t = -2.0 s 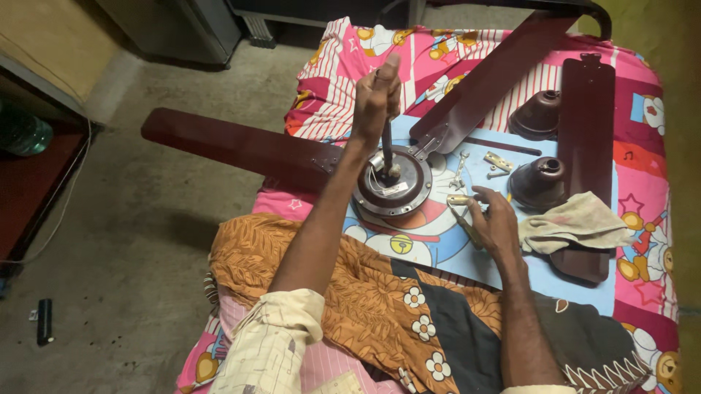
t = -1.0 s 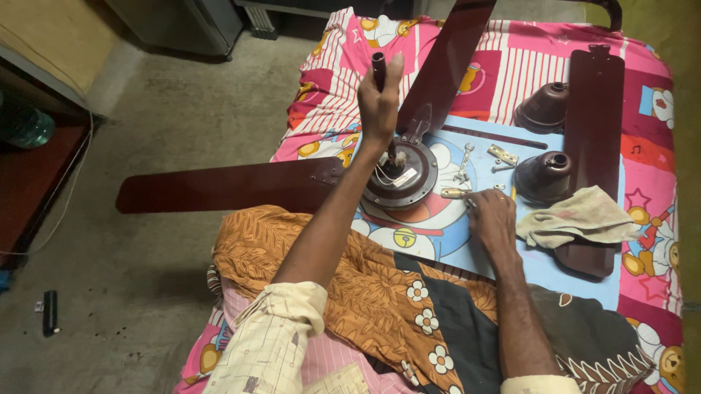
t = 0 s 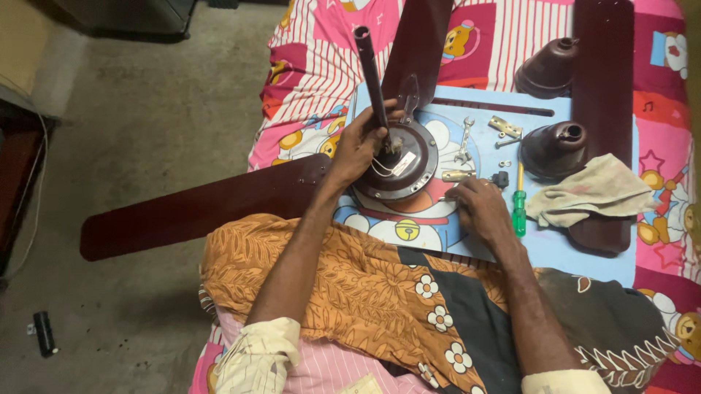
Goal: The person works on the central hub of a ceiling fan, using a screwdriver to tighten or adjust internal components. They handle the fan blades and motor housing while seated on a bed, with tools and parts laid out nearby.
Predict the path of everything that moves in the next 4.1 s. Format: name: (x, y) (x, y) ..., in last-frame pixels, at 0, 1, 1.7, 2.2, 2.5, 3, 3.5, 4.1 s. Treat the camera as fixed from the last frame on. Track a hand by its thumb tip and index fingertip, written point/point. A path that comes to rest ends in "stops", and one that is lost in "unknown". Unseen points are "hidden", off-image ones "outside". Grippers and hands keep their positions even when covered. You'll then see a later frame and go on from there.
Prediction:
olive-yellow handled screwdriver: (468, 198) (468, 198) (468, 198) (468, 198) (474, 194) (433, 207) (429, 175) (494, 156)
left hand: (383, 130)/(391, 109) (384, 126)/(384, 111) (376, 144)/(367, 127) (395, 173)/(387, 164) (392, 171)/(388, 164) (395, 174)/(394, 165) (399, 179)/(401, 170) (402, 178)/(400, 170)
right hand: (463, 205)/(451, 193) (529, 176)/(536, 163) (503, 196)/(512, 177) (492, 199)/(488, 181) (470, 200)/(474, 195) (420, 212)/(423, 207) (409, 173)/(408, 166) (472, 158)/(468, 161)

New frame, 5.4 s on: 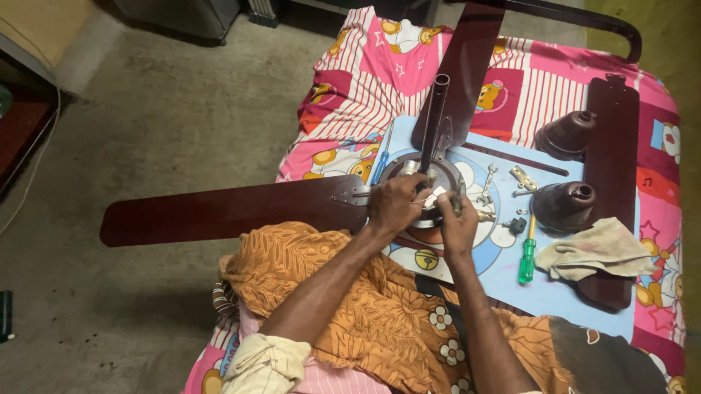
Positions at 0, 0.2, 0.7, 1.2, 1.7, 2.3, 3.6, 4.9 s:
left hand: (432, 192)/(427, 179) (429, 187)/(427, 181) (421, 191)/(417, 184) (428, 184)/(423, 180) (424, 190)/(423, 185) (417, 173)/(412, 172) (435, 201)/(438, 194) (429, 197)/(439, 190)
right hand: (442, 197)/(440, 198) (444, 201)/(441, 202) (454, 197)/(450, 199) (445, 197)/(450, 188) (440, 197)/(441, 193) stops

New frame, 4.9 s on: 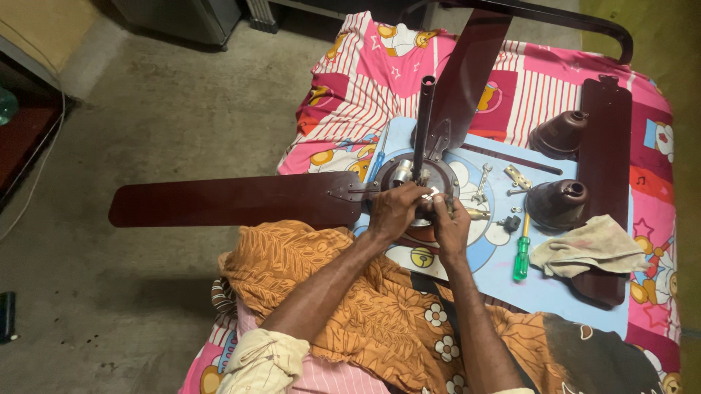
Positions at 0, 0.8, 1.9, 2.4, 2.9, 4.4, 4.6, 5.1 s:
olive-yellow handled screwdriver: (450, 201) (451, 201) (458, 177) (462, 195) (457, 208) (439, 208) (439, 207) (447, 198)
right hand: (438, 198)/(433, 199) (439, 198)/(433, 199) (445, 171)/(443, 174) (448, 192)/(446, 187) (439, 204)/(442, 198) (429, 205)/(433, 196) (431, 206)/(434, 196) (438, 199)/(447, 191)

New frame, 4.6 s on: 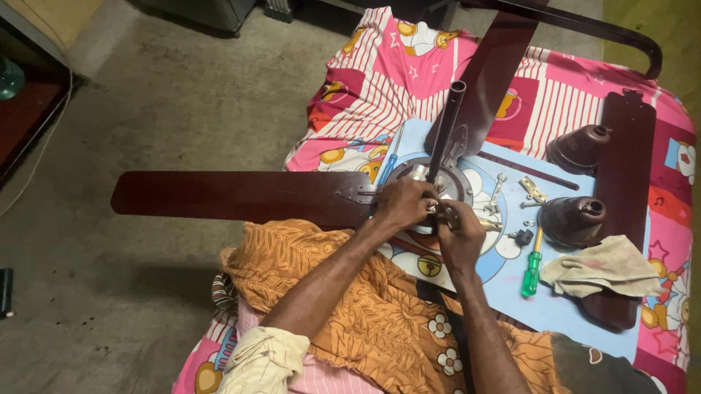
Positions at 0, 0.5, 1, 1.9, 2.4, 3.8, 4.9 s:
olive-yellow handled screwdriver: (449, 214) (458, 206) (467, 199) (483, 206) (480, 203) (480, 197) (477, 196)
right hand: (441, 212)/(444, 202) (448, 205)/(458, 198) (450, 201)/(453, 192) (469, 199)/(469, 193) (477, 203)/(479, 197) (479, 199)/(480, 193) (477, 196)/(482, 190)

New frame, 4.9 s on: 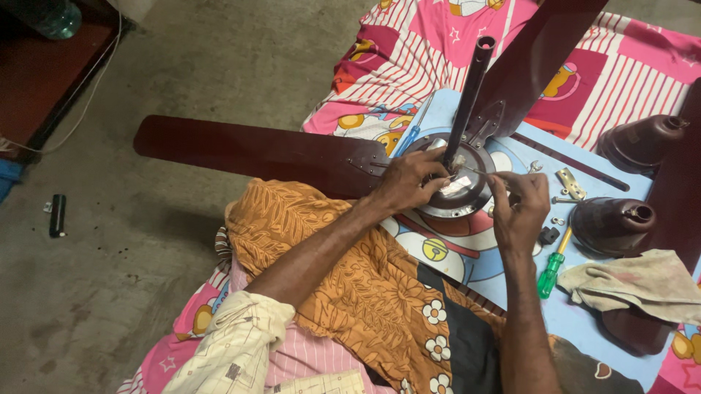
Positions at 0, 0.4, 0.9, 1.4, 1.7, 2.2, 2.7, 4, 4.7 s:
left hand: (446, 185)/(443, 179) (447, 184)/(443, 178) (450, 185)/(445, 178) (446, 186)/(439, 179) (454, 179)/(445, 173) (451, 165)/(440, 167) (449, 168)/(440, 167) (449, 168)/(438, 167) (448, 167)/(430, 145)

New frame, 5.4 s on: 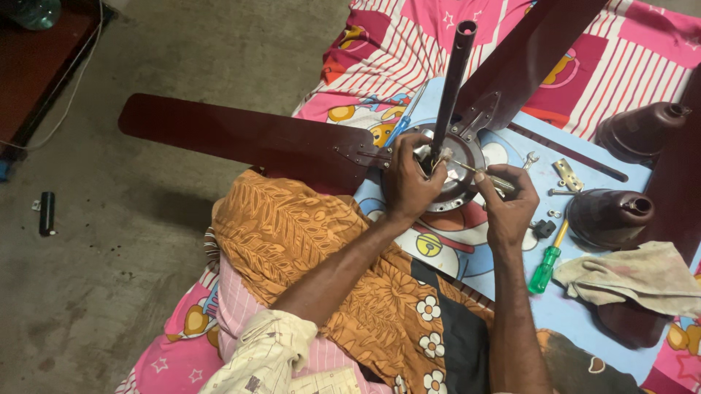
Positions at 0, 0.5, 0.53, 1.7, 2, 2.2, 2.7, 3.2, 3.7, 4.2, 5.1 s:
olive-yellow handled screwdriver: (483, 174) (484, 174) (485, 174) (480, 176) (479, 177) (484, 179) (480, 179) (480, 178) (477, 181) (470, 178) (456, 183)
left hand: (442, 163)/(425, 138) (442, 163)/(431, 153) (442, 163)/(431, 154) (440, 165)/(440, 155) (442, 165)/(441, 154) (442, 166)/(442, 155) (441, 165)/(440, 155) (443, 168)/(442, 160) (445, 167)/(438, 163) (434, 167)/(437, 159) (430, 165)/(428, 157)
right hand: (479, 176)/(492, 169) (479, 176)/(490, 170) (479, 177)/(490, 170) (480, 174)/(484, 173) (476, 178)/(484, 171) (486, 170)/(487, 170) (475, 177)/(490, 167) (471, 178)/(492, 164) (468, 176)/(486, 164) (464, 178)/(471, 172) (448, 181)/(457, 177)

